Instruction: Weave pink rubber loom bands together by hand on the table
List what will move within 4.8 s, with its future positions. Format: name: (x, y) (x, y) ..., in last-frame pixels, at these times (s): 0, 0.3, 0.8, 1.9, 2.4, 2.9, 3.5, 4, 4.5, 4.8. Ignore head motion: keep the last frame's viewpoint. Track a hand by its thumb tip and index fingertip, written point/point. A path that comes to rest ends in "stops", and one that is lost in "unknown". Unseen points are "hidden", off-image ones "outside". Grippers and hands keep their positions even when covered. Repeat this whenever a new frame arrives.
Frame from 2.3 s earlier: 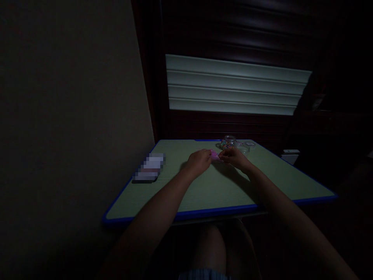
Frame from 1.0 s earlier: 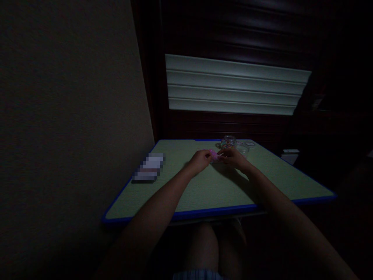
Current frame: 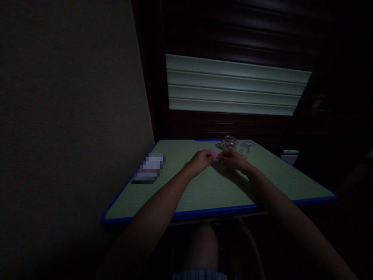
right hand: (217, 157)/(219, 161) (218, 159)/(219, 160) (218, 158)/(219, 159) (217, 157)/(218, 158) (218, 157)/(218, 158) (218, 154)/(217, 150) (218, 156)/(218, 158) (217, 157)/(219, 159) stops

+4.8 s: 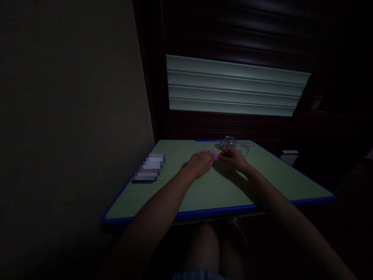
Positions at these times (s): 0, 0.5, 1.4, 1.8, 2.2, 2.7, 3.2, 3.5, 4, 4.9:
right hand: (218, 157)/(220, 161) (230, 152)/(228, 153) (246, 145)/(245, 145) (239, 146)/(237, 146) (224, 156)/(221, 155) (218, 163)/(217, 162) (219, 163)/(217, 163) (220, 163)/(217, 163) (222, 161)/(218, 161) (221, 159)/(218, 160)

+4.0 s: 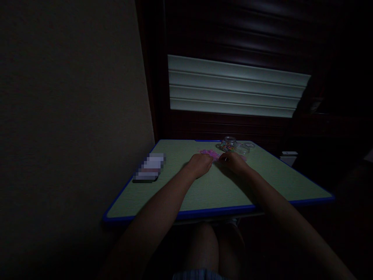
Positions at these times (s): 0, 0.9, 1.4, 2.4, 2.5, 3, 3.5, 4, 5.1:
left hand: (212, 162)/(210, 163) (216, 160)/(215, 157) stops

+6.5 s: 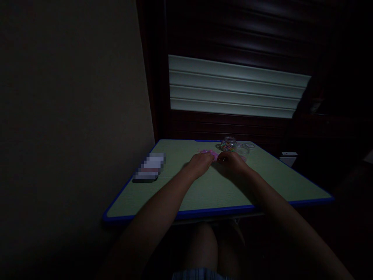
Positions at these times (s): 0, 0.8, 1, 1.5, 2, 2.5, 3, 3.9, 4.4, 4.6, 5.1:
right hand: (219, 162)/(217, 161) (219, 160)/(217, 160) (221, 158)/(218, 159) (243, 144)/(241, 144) (251, 145)/(251, 147) (250, 149)/(250, 151) (247, 148)/(247, 150) (241, 148)/(241, 146) (223, 159)/(221, 157) (221, 161)/(220, 160) (222, 162)/(222, 163)

